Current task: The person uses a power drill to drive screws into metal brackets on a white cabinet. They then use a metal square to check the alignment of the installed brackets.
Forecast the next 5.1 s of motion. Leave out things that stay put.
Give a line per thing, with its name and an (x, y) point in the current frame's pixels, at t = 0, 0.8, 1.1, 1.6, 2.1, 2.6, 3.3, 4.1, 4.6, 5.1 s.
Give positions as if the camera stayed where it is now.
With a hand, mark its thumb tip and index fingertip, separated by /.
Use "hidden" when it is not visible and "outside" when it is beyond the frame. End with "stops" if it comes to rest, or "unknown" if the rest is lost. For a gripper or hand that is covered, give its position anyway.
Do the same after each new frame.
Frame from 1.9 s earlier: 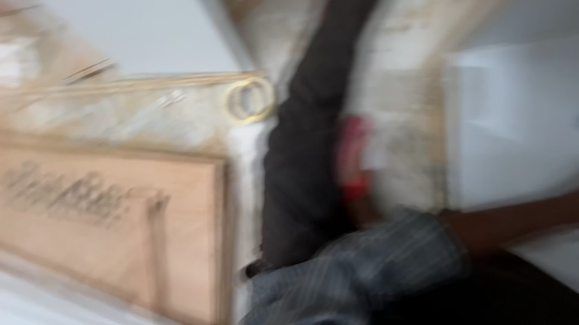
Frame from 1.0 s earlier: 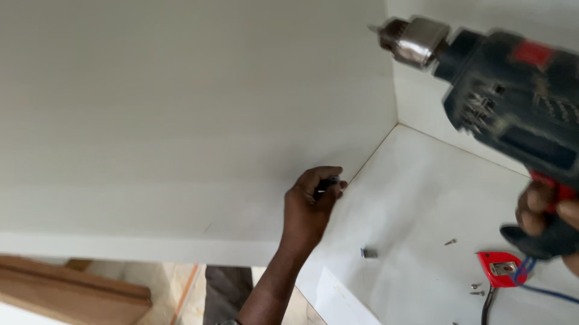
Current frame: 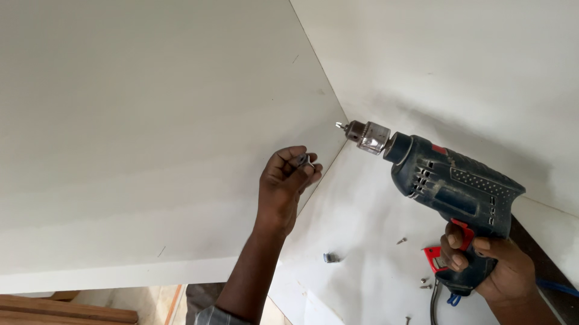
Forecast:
dark blue corded power drill: (448, 185) (448, 194) (447, 197) (433, 199) (429, 198) (433, 196) (433, 195) (473, 186) (451, 199) (440, 202)
small metal bracket: (303, 161) (306, 152) (299, 129) (294, 113) (289, 96) (283, 79) (305, 97) stops
small metal screw: (402, 240) (402, 240) (402, 240) (402, 240) (402, 240) (402, 240) (402, 240) (402, 240) (370, 203) (333, 159)
left hand: (306, 168)/(303, 150) (304, 157)/(313, 136) (293, 133)/(303, 112) (264, 70)/(275, 76) (267, 68)/(271, 75) (270, 71)/(273, 74) (263, 74)/(267, 85) (370, 236)/(369, 221) (337, 179)/(340, 179) (320, 148)/(329, 144)
right hand: (480, 240)/(453, 209) (475, 252)/(452, 225) (474, 254)/(452, 225) (460, 257)/(442, 236) (455, 252)/(436, 229) (459, 254)/(438, 229) (455, 251)/(435, 228) (498, 253)/(472, 227) (480, 257)/(453, 226) (472, 259)/(448, 228)

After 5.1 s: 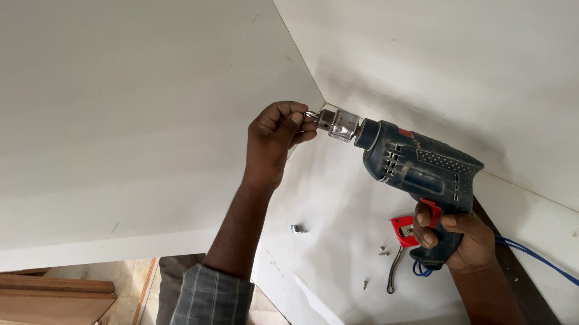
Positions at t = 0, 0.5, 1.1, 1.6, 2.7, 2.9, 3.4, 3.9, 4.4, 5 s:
dark blue corded power drill: (419, 166) (422, 167) (427, 165) (393, 160) (372, 113) (375, 118) (377, 120) (372, 119) stops
small metal bracket: (277, 58) (277, 58) (277, 58) hidden (246, 15) (256, 53) (256, 53) hidden hidden (248, 40)
small metal screw: (306, 116) (308, 118) (310, 112) (291, 78) (259, 8) (260, 9) (254, 16) (258, 19) (256, 19) (262, 22)
left hand: (296, 113)/(305, 110) (302, 110)/(310, 106) (311, 100)/(316, 95) (341, 164)/(338, 156) (231, 30)/(242, 19) (229, 36)/(237, 41) (290, 136)/(292, 116) (315, 141)/(306, 139) (256, 74)/(260, 72) (236, 57)/(243, 43)
right hand: (449, 219)/(426, 192) (452, 223)/(431, 195) (444, 224)/(428, 202) (407, 215)/(395, 191) (380, 176)/(374, 148) (382, 179)/(376, 150) (387, 179)/(379, 147) (381, 176)/(374, 151) (379, 172)/(373, 144) (376, 173)/(372, 144)

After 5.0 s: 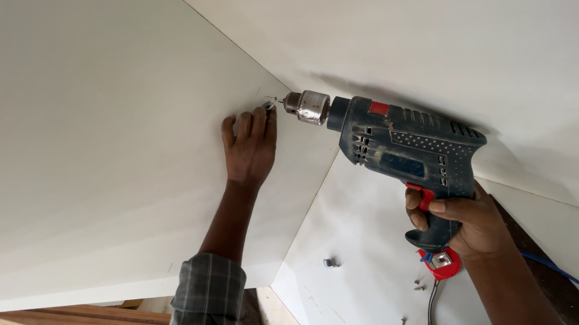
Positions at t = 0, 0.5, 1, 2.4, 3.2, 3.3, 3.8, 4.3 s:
dark blue corded power drill: (407, 147) (405, 148) (400, 144) (379, 141) (370, 140) (371, 140) (365, 139) (355, 142)
small metal bracket: (270, 106) (266, 106) (259, 104) (248, 108) (246, 107) stops
left hand: (264, 122)/(267, 109) (258, 123)/(261, 107) (253, 127)/(257, 106) (245, 131)/(246, 111) (243, 129)/(244, 109) stops
right hand: (431, 203)/(419, 171) (431, 205)/(418, 175) (422, 202)/(412, 175) (407, 195)/(395, 173) (401, 196)/(392, 177) (402, 196)/(391, 176) (398, 198)/(383, 170) (384, 202)/(372, 176)

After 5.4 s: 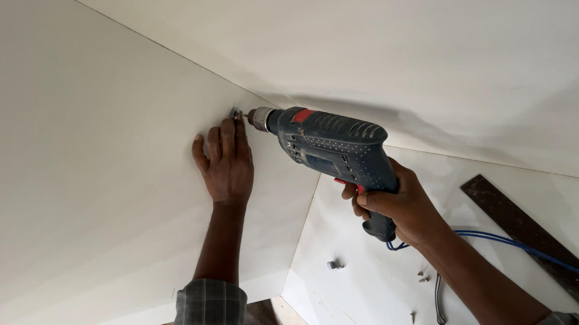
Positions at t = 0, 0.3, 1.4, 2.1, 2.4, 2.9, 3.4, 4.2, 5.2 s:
dark blue corded power drill: (330, 146) (331, 145) (326, 136) (330, 135) (330, 135) (330, 135) (330, 136) (327, 137) (321, 135)
left hand: (236, 139)/(234, 117) (236, 138)/(233, 116) (237, 127)/(234, 117) (239, 129)/(234, 118) (238, 130)/(234, 119) stops

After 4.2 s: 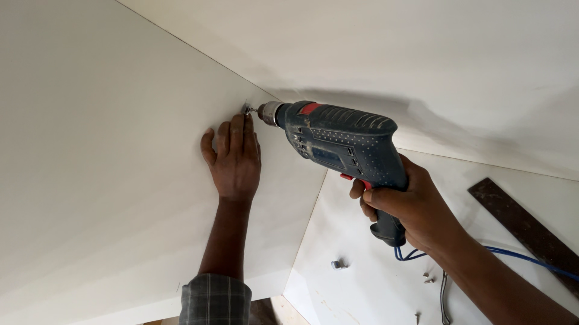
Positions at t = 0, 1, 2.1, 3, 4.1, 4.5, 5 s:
right hand: (369, 201)/(354, 176) (369, 197)/(352, 171) (367, 196)/(350, 170) (368, 198)/(351, 172) (355, 191)/(351, 175) (357, 194)/(350, 175) (365, 199)/(352, 174)

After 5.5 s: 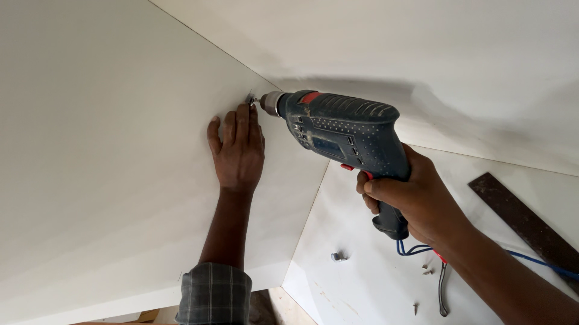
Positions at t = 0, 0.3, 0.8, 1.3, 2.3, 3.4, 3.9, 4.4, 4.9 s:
dark blue corded power drill: (342, 130) (369, 134) (410, 151) (419, 158) (408, 233) (403, 204) (400, 225) (397, 225) (395, 213)
small metal bracket: (252, 99) (252, 101) (282, 165) (307, 219) hidden hidden hidden hidden hidden
small metal screw: (256, 99) (302, 155) (382, 251) (382, 251) hidden hidden (274, 232) (275, 232) hidden
left hand: (254, 123)/(249, 107) (255, 123)/(250, 111) (248, 108)/(250, 113) (296, 211)/(303, 210) (351, 305)/(351, 301) (357, 252)/(360, 247) (288, 226)/(292, 219) (286, 227)/(289, 218) (292, 231)/(298, 226)
right hand: (369, 191)/(355, 168) (399, 195)/(383, 170) (456, 208)/(429, 177) (470, 215)/(440, 194) (456, 270)/(425, 255) (451, 246)/(421, 228) (443, 260)/(416, 243) (440, 257)/(415, 241) (441, 245)/(417, 236)

